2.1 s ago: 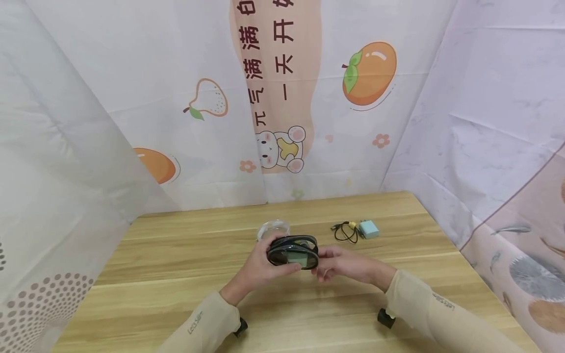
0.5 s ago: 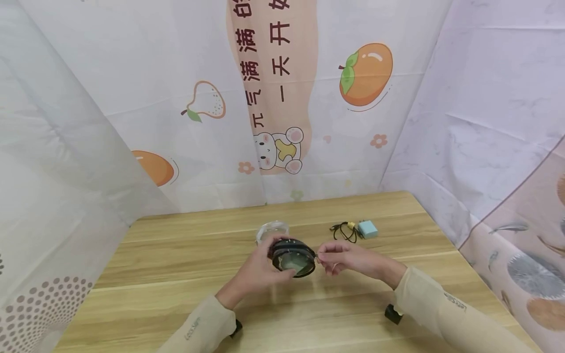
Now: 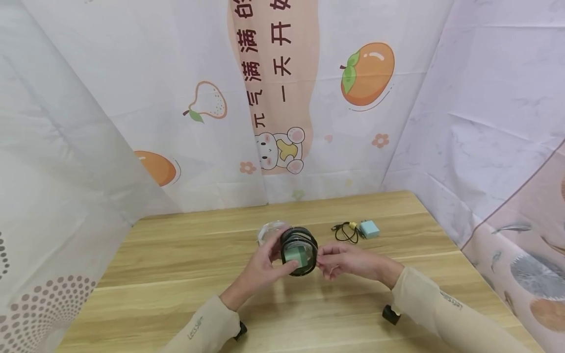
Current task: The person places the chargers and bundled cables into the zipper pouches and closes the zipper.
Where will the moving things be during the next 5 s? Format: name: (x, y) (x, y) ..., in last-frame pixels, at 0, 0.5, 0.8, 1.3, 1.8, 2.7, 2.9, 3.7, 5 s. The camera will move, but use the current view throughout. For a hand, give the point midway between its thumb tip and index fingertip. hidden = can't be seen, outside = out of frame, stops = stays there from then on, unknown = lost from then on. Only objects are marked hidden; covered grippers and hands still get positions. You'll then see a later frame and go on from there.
black-trimmed clear zipper pouch: (298, 251) (301, 252) (300, 261) (295, 248) (296, 252) (290, 251) (291, 254) (289, 256) (293, 266)
left hand: (292, 246) (298, 250) (299, 259) (290, 245) (298, 255) (290, 252) (291, 255) (289, 259) (293, 270)
right hand: (317, 267) (321, 265) (322, 261) (315, 258) (310, 258) (320, 258) (319, 262) (313, 255) (310, 263)

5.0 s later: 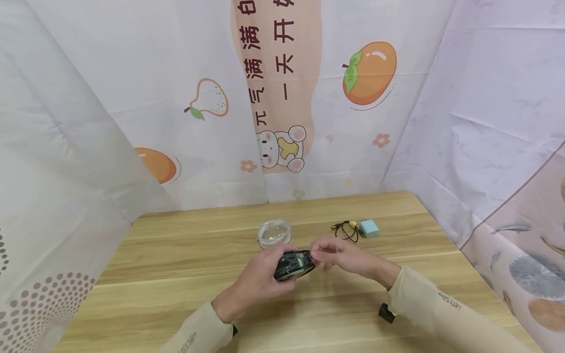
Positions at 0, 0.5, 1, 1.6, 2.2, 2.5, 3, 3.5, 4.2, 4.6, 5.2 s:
black-trimmed clear zipper pouch: (294, 265) (295, 266) (295, 267) (297, 267) (297, 272) (298, 271) (293, 265) (261, 238) (218, 230) (218, 239) (219, 240)
left hand: (293, 268) (294, 269) (296, 269) (300, 268) (300, 270) (300, 278) (292, 269) (258, 240) (216, 233) (216, 241) (215, 242)
right hand: (311, 261) (310, 262) (310, 263) (305, 271) (306, 274) (305, 271) (303, 262) (306, 246) (292, 247) (261, 252) (252, 255)

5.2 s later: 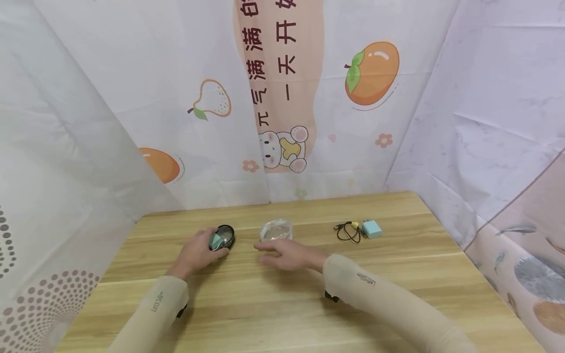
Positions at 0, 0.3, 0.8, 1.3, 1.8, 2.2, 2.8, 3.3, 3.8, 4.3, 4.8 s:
white-trimmed clear zipper pouch: (276, 231) (276, 231) (276, 231) (276, 231) (276, 231) (276, 231) (277, 235) (279, 235) (282, 234) (289, 239) (296, 245)
left hand: (218, 241) (224, 241) (224, 243) (224, 247) (224, 248) (237, 240) (275, 235) (277, 233) (284, 229) (285, 228) (290, 234)
right hand: (254, 255) (280, 241) (351, 226) (368, 233) (368, 233) (361, 232) (299, 237) (284, 241) (283, 245) (296, 239) (306, 245)

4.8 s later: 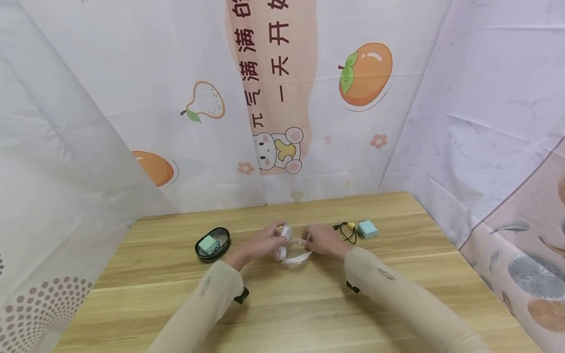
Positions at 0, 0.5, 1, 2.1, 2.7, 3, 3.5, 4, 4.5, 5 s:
white-trimmed clear zipper pouch: (291, 247) (298, 261) (300, 273) stops
left hand: (286, 235) (289, 253) (289, 266) (292, 274) (295, 270) stops
right hand: (302, 246) (302, 251) (305, 274) (306, 279) (312, 258) (337, 231) (347, 232) (348, 236) (347, 238) (347, 241)

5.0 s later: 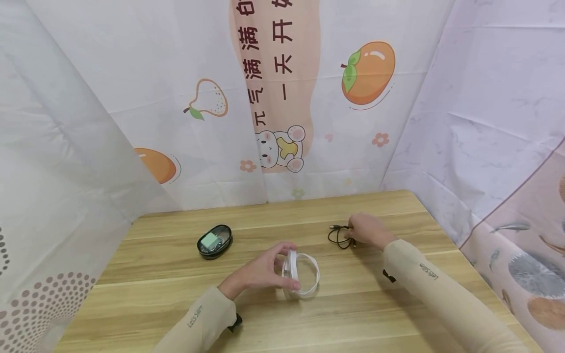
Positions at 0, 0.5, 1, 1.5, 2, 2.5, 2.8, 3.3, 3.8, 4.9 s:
black cable with yellow tie: (341, 235) (340, 238) (338, 237) (334, 241) (319, 253) (314, 272) (311, 274) stops
right hand: (348, 239) (348, 242) (345, 240) (341, 242) (324, 251) (315, 268) (305, 267) (305, 268) (307, 276) (305, 283)

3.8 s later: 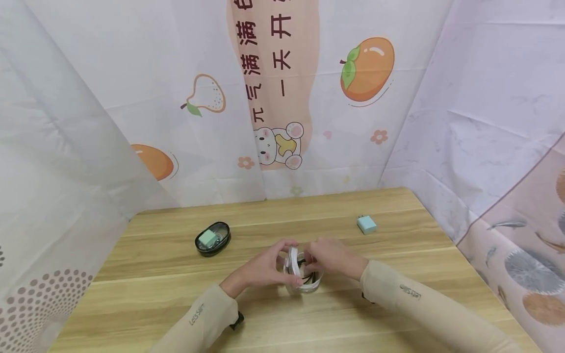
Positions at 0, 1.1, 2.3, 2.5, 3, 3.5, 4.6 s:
light blue charger: (366, 225) (366, 225) (366, 225) (366, 225) (366, 225) (366, 227) (353, 233)
right hand: (305, 273) (303, 280) (320, 244) (339, 231) (363, 227) (364, 228) (349, 234)

